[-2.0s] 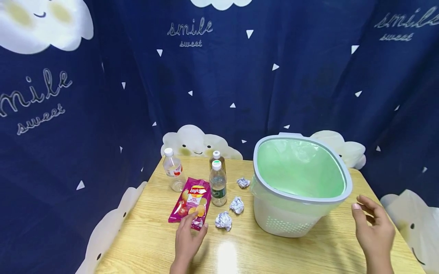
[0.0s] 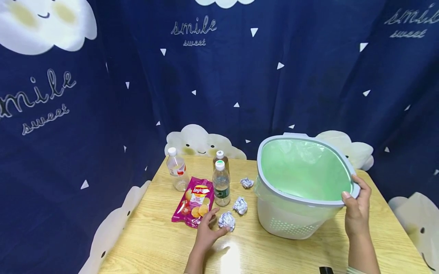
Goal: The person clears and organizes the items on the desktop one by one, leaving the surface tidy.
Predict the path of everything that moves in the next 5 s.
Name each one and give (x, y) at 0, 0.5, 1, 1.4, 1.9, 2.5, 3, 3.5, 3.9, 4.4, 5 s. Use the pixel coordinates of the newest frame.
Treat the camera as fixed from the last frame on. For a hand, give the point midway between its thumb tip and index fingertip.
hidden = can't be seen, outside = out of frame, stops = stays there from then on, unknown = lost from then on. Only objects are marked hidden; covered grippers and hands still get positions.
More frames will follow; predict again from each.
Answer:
crumpled white paper ball: (226, 221) (226, 221) (226, 220) (227, 222) (227, 221) (223, 210) (226, 199) (227, 189) (230, 181) (237, 175) (241, 165)
left hand: (225, 218) (227, 216) (229, 219) (230, 220) (229, 219) (225, 208) (228, 198) (228, 189) (231, 181) (238, 175) (241, 163)

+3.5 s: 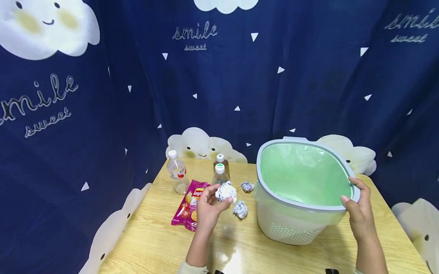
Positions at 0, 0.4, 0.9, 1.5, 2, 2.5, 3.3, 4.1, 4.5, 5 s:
crumpled white paper ball: (226, 193) (229, 184) (236, 178) (240, 168) (244, 166) (244, 166) (252, 157) (269, 142) (280, 139) (287, 142)
left hand: (228, 192) (230, 184) (237, 179) (241, 167) (244, 164) (244, 164) (253, 158) (270, 140) (280, 137) (288, 139)

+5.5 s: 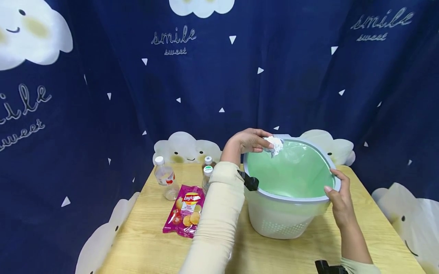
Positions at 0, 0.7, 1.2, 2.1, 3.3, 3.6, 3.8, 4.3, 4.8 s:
crumpled white paper ball: (274, 145) (289, 195) stops
left hand: (275, 143) (275, 140) (263, 158) (246, 172) (238, 191) (238, 193) (237, 195) (234, 199) (232, 203)

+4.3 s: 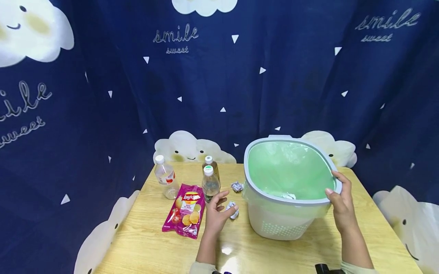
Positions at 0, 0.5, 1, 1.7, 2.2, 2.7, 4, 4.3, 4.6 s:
crumpled white paper ball: (233, 210) (233, 210) (233, 210) (231, 209) (231, 209) (231, 209) (227, 209) (223, 205) (221, 200)
left hand: (234, 199) (232, 204) (231, 205) (233, 209) (231, 210) (233, 210) (229, 210) (225, 205) (223, 201)

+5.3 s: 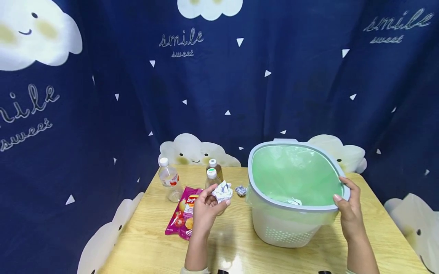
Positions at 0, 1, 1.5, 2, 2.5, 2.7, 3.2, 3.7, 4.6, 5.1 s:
crumpled white paper ball: (222, 193) (228, 172) (234, 168) (242, 159) (250, 152) (251, 148) (264, 147) (272, 145) (282, 148) (282, 151)
left hand: (225, 193) (230, 173) (236, 169) (244, 161) (250, 153) (253, 150) (264, 148) (272, 145) (282, 147) (281, 149)

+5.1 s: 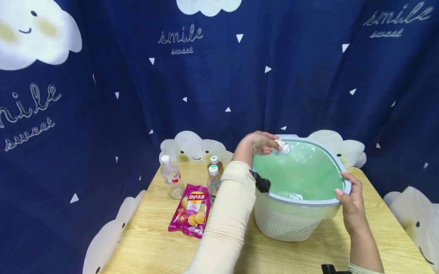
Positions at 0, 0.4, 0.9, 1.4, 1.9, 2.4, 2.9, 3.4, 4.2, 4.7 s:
crumpled white paper ball: (283, 147) (281, 194) stops
left hand: (282, 145) (279, 134) (265, 135) (255, 145) (243, 157) (239, 167) (236, 178) (238, 182) (244, 188) (245, 192)

